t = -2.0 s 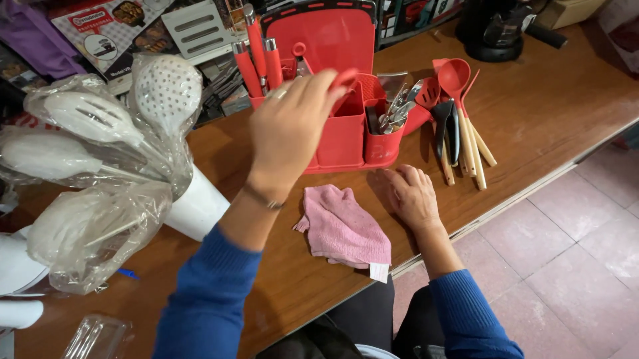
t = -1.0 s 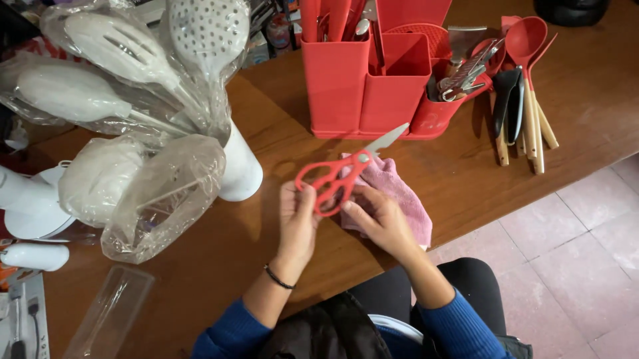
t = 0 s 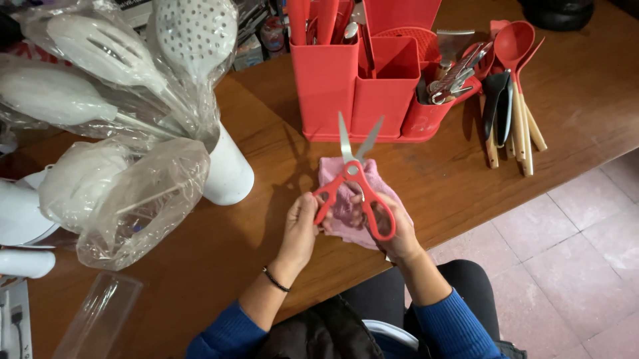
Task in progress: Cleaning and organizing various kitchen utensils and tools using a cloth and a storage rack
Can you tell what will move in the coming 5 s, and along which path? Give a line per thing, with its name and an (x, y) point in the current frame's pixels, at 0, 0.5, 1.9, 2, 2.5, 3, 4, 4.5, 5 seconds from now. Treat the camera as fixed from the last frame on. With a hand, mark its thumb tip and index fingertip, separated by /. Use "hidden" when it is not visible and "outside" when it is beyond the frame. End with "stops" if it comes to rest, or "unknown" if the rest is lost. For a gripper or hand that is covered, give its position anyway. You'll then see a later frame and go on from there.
red-handled scissors: (352, 175) (364, 184) (388, 179) (389, 177) (367, 180) (321, 172) (342, 190) (343, 216) (367, 215)
pink cloth: (361, 199) (361, 199) (361, 199) (361, 199) (361, 199) (361, 199) (397, 178) (374, 189) (408, 178)
left hand: (309, 196)/(323, 207) (305, 200)/(313, 198) (303, 196)/(320, 199) (303, 196)/(321, 199) (341, 223)/(344, 191) (321, 194)/(326, 178) (343, 214)/(342, 201) (353, 228)/(354, 219) (361, 236)/(360, 226)
right hand: (383, 201)/(360, 197) (356, 227)/(339, 190) (368, 202)/(370, 181) (366, 208)/(370, 177) (341, 205)/(368, 174) (342, 214)/(341, 196) (396, 176)/(405, 156) (379, 179)/(382, 184) (419, 163)/(416, 167)

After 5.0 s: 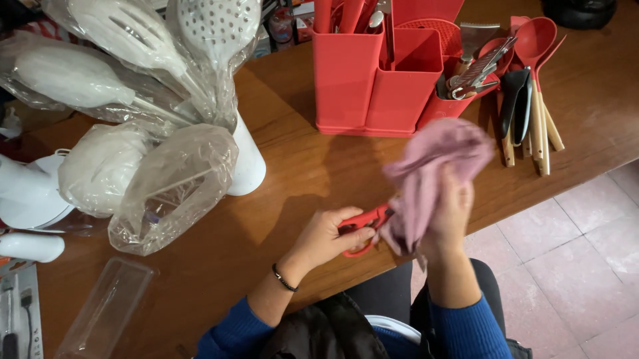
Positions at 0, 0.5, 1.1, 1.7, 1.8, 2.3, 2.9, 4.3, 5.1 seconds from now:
red-handled scissors: (379, 213) (347, 188) (331, 175) (327, 170) (334, 173) (335, 172) (350, 150) (324, 169) (330, 161)
pink cloth: (429, 177) (373, 202) (346, 216) (375, 201) (372, 200) (352, 196) (350, 191) (355, 222) (391, 203)
left hand: (373, 234)/(372, 224) (341, 200)/(346, 207) (317, 194)/(327, 201) (318, 191)/(328, 195) (314, 193)/(328, 205) (319, 189)/(326, 196) (333, 198)/(345, 204) (327, 199)/(327, 183) (322, 191)/(321, 172)
right hand: (439, 162)/(435, 166) (383, 182)/(390, 162) (340, 214)/(347, 189) (381, 199)/(400, 165) (368, 214)/(393, 181) (343, 221)/(331, 203) (349, 216)/(345, 178) (335, 231)/(350, 215) (417, 193)/(412, 168)

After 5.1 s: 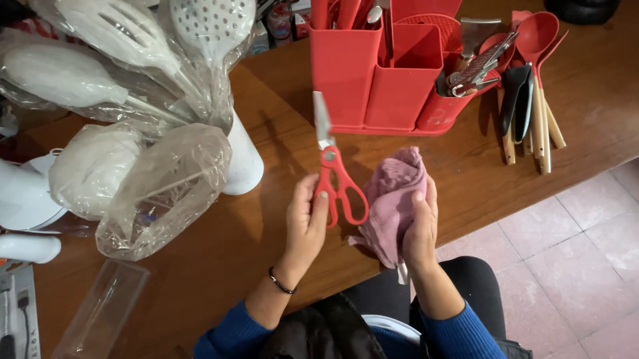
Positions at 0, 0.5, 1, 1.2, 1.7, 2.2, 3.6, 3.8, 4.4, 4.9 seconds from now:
red-handled scissors: (330, 162) (338, 163) (333, 162) (334, 167) (316, 159) (321, 164) (498, 103) (496, 103) (480, 118) (479, 119)
pink cloth: (393, 204) (359, 193) (345, 221) (357, 249) (345, 244) (360, 192) (352, 197) stops
red and steel tongs: (387, 38) (387, 38) (387, 38) (387, 38) (387, 38) (387, 38) (387, 38) (387, 38) (387, 38) (380, 50)
left hand: (323, 192)/(321, 173) (320, 193)/(322, 171) (316, 189)/(318, 168) (316, 198)/(316, 179) (306, 191)/(305, 174) (312, 197)/(318, 186) (346, 227)/(353, 216) (340, 214)/(346, 212) (391, 36)/(398, 32) outside
right hand: (419, 193)/(414, 168) (353, 215)/(345, 185) (340, 236)/(334, 202) (358, 225)/(338, 192) (341, 247)/(330, 208) (365, 223)/(362, 175) (477, 135)/(514, 122) (474, 139)/(501, 122) (451, 143)/(456, 133) (450, 142)/(454, 132)

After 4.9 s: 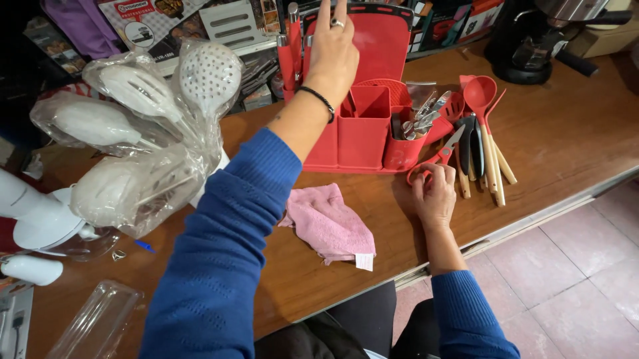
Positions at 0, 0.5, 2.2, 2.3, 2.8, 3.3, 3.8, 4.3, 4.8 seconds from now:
pink cloth: (329, 224) (329, 224) (329, 224) (329, 224) (329, 224) (329, 224) (329, 224) (328, 225) (358, 228)
red and steel tongs: (350, 102) (356, 98) hidden (392, 20) (358, 171) (342, 212) (353, 231) (331, 208) (340, 213)
left hand: (343, 59)/(340, 57) (346, 52)/(339, 42) unknown
right hand: (420, 178)/(422, 169) (420, 177)/(422, 169) (419, 176)/(423, 168) (420, 177)/(423, 169) (419, 185)/(424, 179) (389, 216)/(391, 210) (368, 217)/(369, 207) (322, 256)/(330, 215) (356, 248)/(353, 224)

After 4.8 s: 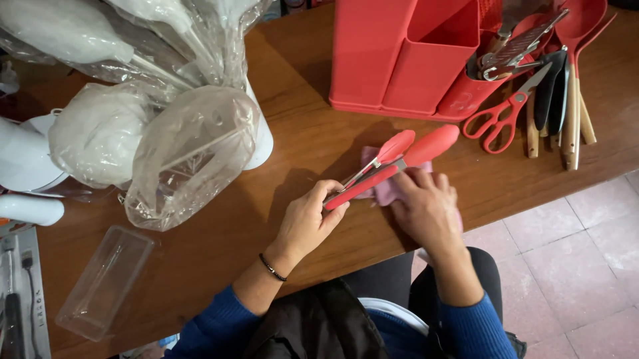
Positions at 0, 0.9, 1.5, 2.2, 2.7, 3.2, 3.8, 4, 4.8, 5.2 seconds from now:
pink cloth: (399, 183) (396, 185) (381, 183) (382, 186) (458, 166) (474, 165) (384, 193) (363, 199) (381, 232) (423, 224)
red and steel tongs: (387, 168) (374, 173) (388, 167) (393, 169) (391, 178) (393, 184) (382, 157) (387, 161) (392, 170) (399, 179)
left hand: (345, 205)/(341, 186) (346, 209)/(345, 195) (346, 211)/(344, 197) (344, 212)/(342, 198) (343, 214)/(347, 198) (341, 215)/(347, 200) (347, 213)/(338, 188) (344, 217)/(334, 197) (338, 219)/(341, 203) (348, 217)/(341, 201)
right hand: (395, 206)/(394, 178) (378, 209)/(380, 183) (382, 203)/(370, 189) (387, 208)/(372, 196) (451, 188)/(450, 157) (478, 185)/(475, 150) (379, 221)/(380, 193) (351, 228)/(347, 201) (386, 216)/(372, 214) (436, 204)/(427, 180)

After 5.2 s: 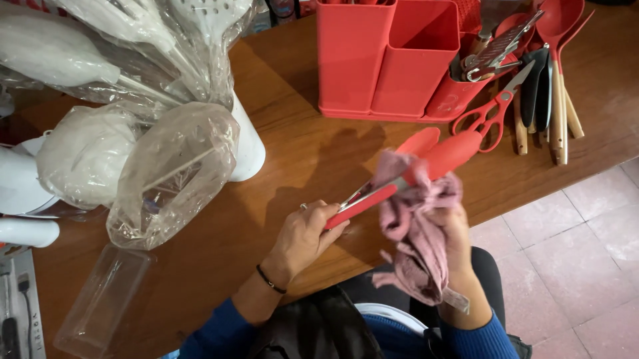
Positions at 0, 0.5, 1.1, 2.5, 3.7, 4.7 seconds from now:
pink cloth: (417, 227) (389, 201) (449, 168) (464, 168) (421, 181) (399, 194)
red and steel tongs: (392, 183) (387, 187) (370, 181) (379, 187) (373, 188) (347, 158)
left hand: (344, 224)/(336, 208) (338, 217)/(332, 206) (326, 214)/(320, 203) (336, 213)/(329, 232) (335, 221)/(328, 241) (318, 204)/(336, 225)
right hand: (429, 207)/(419, 183) (384, 212)/(382, 194) (442, 185)/(445, 171) (443, 194)/(455, 164) (421, 199)/(416, 185) (387, 225)/(391, 201)

